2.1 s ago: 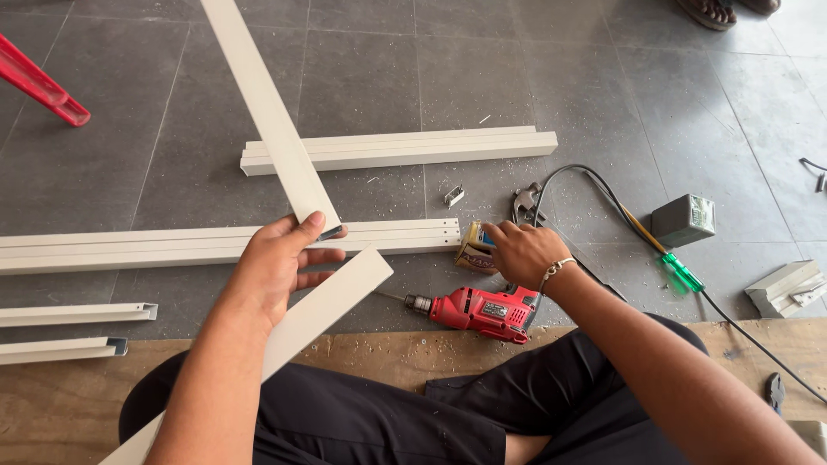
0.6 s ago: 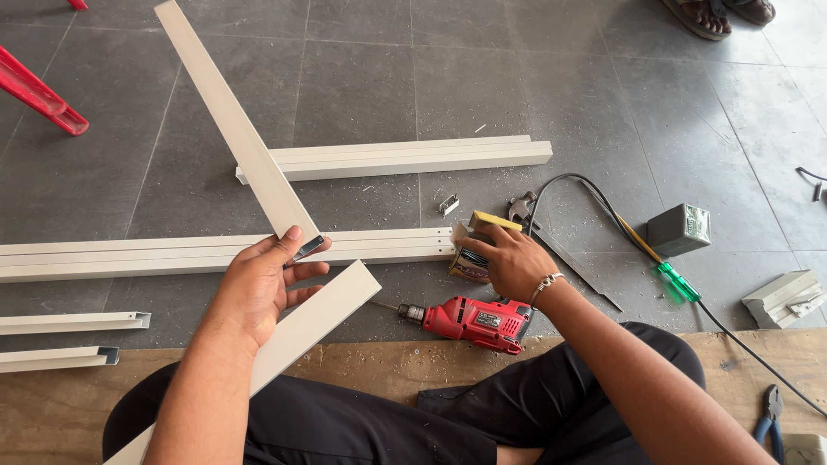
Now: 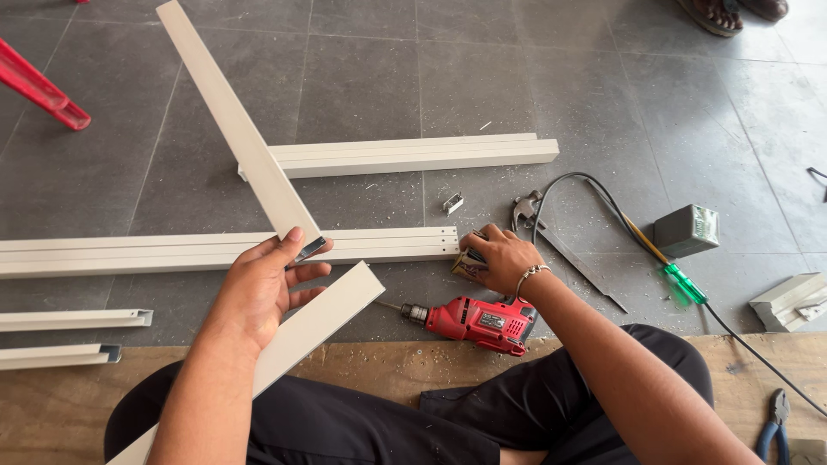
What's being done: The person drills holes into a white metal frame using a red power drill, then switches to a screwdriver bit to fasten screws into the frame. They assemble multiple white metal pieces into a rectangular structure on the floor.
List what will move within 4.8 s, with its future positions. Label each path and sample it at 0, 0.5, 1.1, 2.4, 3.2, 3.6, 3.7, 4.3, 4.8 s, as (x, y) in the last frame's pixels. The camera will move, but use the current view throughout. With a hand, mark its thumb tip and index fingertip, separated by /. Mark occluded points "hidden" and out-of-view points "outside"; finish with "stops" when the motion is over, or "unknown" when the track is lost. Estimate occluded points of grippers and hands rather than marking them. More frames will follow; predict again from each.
short white metal profile: (240, 133) (235, 119) (233, 128) (189, 134) (77, 120) (86, 166) (87, 166) (128, 161) (148, 169)
long white metal profile: (287, 344) (287, 344) (287, 344) (296, 332) (299, 326) stops
left hand: (296, 231)/(313, 237) (296, 232)/(313, 236) (300, 230)/(317, 235) (314, 220)/(327, 220) (326, 200)/(336, 194) stops
right hand: (476, 279)/(464, 248) (477, 263)/(477, 253) (487, 242)/(492, 234) (363, 242)/(353, 250) (331, 234)/(340, 220) (331, 224)/(336, 218) (331, 224)/(334, 215) (341, 235)/(352, 174) (356, 206)/(354, 193)

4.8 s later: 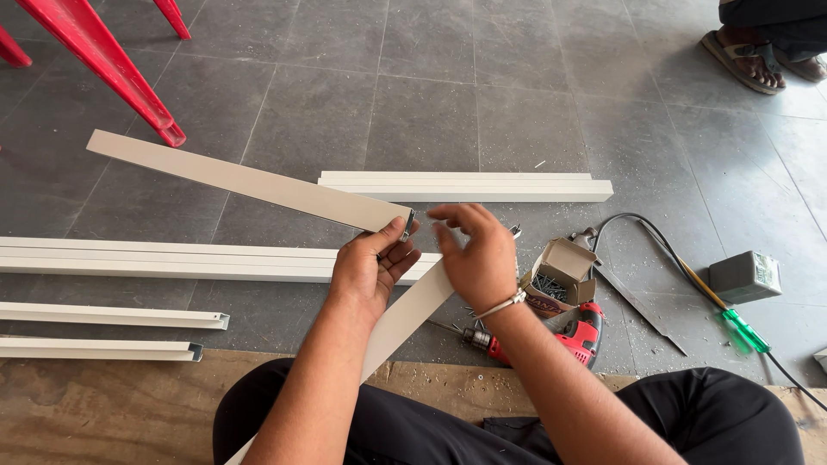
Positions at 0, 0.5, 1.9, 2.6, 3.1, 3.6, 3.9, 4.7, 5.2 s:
short white metal profile: (252, 183) (243, 178) (195, 136) (200, 154) (201, 182) (200, 159) (193, 187) (197, 171) (200, 167)
right hand: (432, 229)/(430, 217) (407, 247)/(411, 239) (418, 241)/(418, 212) (419, 238)/(427, 224) (411, 230)/(428, 231) (411, 226)/(424, 223) (416, 228)/(420, 223) (426, 230)/(425, 225) (429, 220)/(428, 221)

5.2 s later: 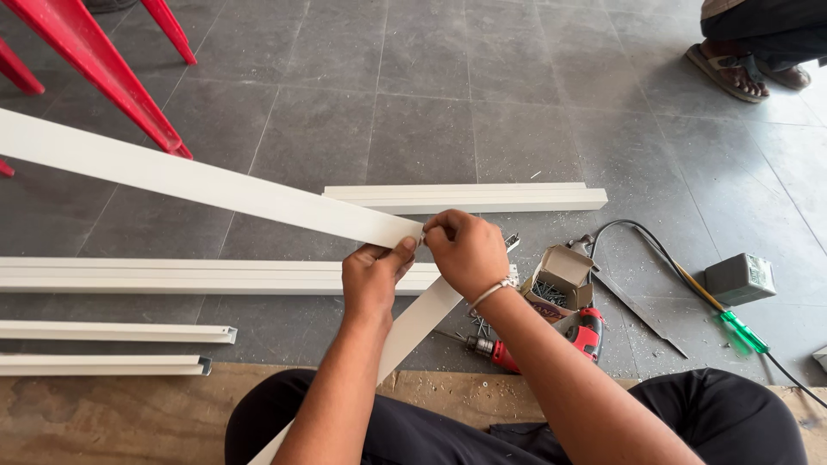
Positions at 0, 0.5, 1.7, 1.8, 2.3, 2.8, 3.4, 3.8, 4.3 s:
short white metal profile: (209, 185) (207, 190) (265, 173) (267, 162) (326, 158) (316, 162) (330, 152) stops
long silver screw: hidden hidden hidden hidden hidden (505, 297) (474, 307) stops
left hand: (410, 239)/(412, 237) (409, 239)/(409, 236) (415, 249)/(410, 240) (417, 251)/(413, 242) (426, 257)/(424, 250) (423, 257)/(420, 251) (429, 258)/(424, 251) (430, 259)/(425, 252) (438, 256)/(435, 248)
right hand: (431, 230)/(429, 231) (436, 227)/(434, 223) (474, 260)/(462, 257) (489, 309)/(469, 300) (483, 327)/(468, 322) (525, 315)/(523, 309) (507, 328)/(498, 314) (501, 327)/(494, 311) (494, 321)/(487, 306)

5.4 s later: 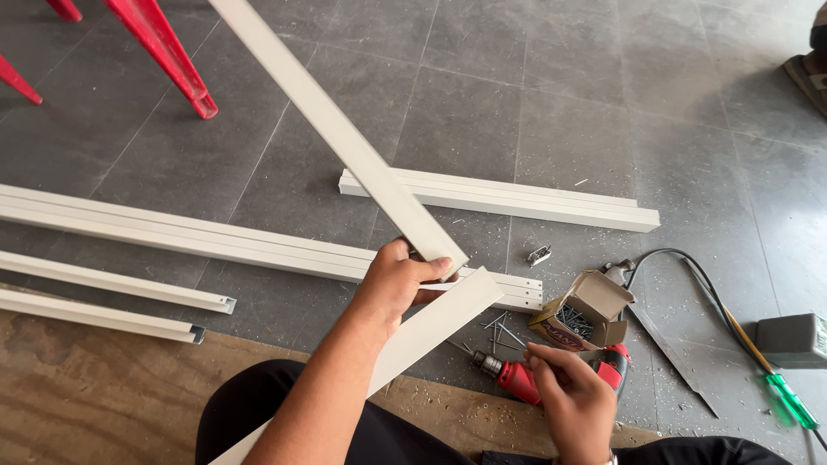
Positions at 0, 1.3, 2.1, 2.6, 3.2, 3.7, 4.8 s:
short white metal profile: (336, 129) (356, 209) stops
long white metal profile: (398, 353) (333, 419) (181, 263) (205, 242) (222, 250) (300, 272) (304, 286)
red power drill: (562, 382) (562, 382) (562, 382) (562, 382) (562, 382) (583, 382) (684, 395)
left hand: (448, 264)/(446, 256) (336, 404)/(305, 347) (269, 277)/(268, 255) (287, 259)/(288, 235) (278, 269)/(275, 251) (274, 283)/(268, 268) (253, 292)/(246, 277)
right hand: (536, 358)/(532, 346) (492, 313)/(481, 286) (534, 287)/(541, 263) (530, 273)/(537, 250) (515, 307)/(524, 291) (502, 415)/(504, 353) (577, 402)/(569, 364)

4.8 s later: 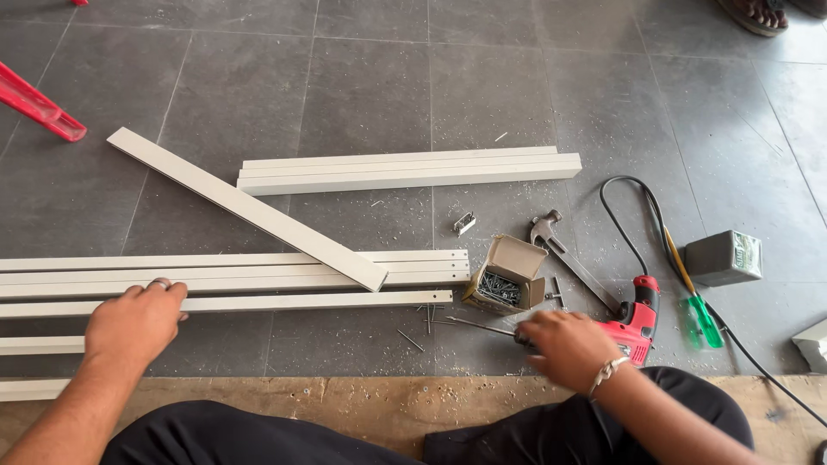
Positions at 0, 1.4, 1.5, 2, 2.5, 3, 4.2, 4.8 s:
long white metal profile: (226, 304) (256, 260) (251, 281) stops
small cardboard box of screws: (504, 280) (504, 280) (504, 280) (519, 259) stops
handful of long silver screws: (426, 318) (426, 318) (426, 318) (433, 288) (409, 290) (389, 292) (396, 301) (442, 333)
left hand: (181, 318)/(171, 304) (313, 316)/(304, 278) (373, 323)/(362, 291) (431, 299)/(412, 284) (397, 291)/(398, 286) (378, 287)/(385, 288) (383, 309)/(369, 306) (438, 301)/(430, 314)
right hand: (529, 358)/(517, 322) (535, 248)/(554, 198) (526, 301)/(549, 236) (508, 277)/(536, 241) (443, 305)/(440, 291) (430, 332)/(430, 323) (411, 323)/(412, 327) (445, 291)/(427, 300)

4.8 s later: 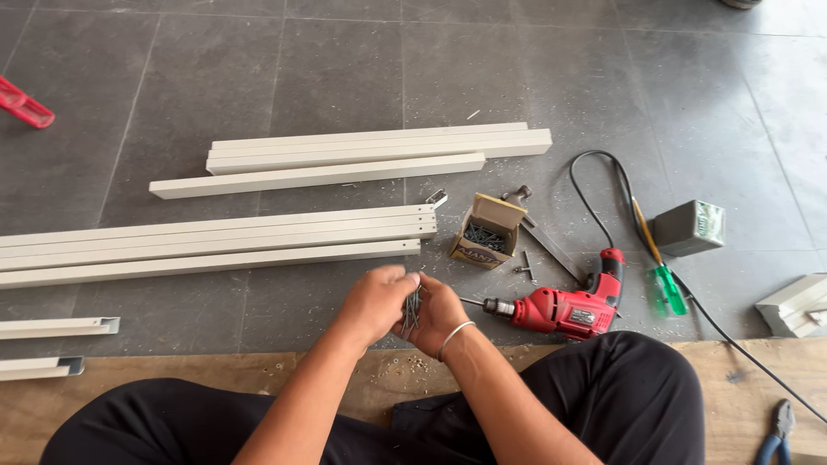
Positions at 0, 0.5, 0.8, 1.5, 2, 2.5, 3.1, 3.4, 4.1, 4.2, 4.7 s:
long white metal profile: (213, 262) (213, 262) (213, 262) (259, 251) (234, 251) (236, 248) (221, 254) (219, 250) (215, 258) (220, 265) (257, 268)
bundle of long white metal profiles: (217, 236) (217, 236) (217, 236) (260, 231) (238, 233) (237, 229) (224, 234) (219, 238) (214, 237) (220, 244) (263, 246)
small cardboard box of screws: (487, 235) (487, 235) (487, 235) (598, 193) stops
left hand: (413, 279)/(406, 292) (396, 294)/(397, 286) (431, 286)/(416, 261) (333, 287)/(327, 210) (349, 282)/(328, 219) (373, 277)/(354, 217) (370, 275)/(356, 242) (373, 260)/(355, 274) (325, 287)/(310, 229) (329, 289)/(314, 230) (346, 285)/(338, 214)
right hand: (422, 270)/(404, 280) (485, 207)/(477, 202) (498, 255)/(523, 208) (581, 214)/(618, 199) (454, 224)/(450, 219) (445, 231)/(434, 227) (421, 279)/(401, 233) (393, 260)/(376, 234) (411, 284)/(393, 225) (425, 287)/(416, 224) (553, 253)/(549, 241)

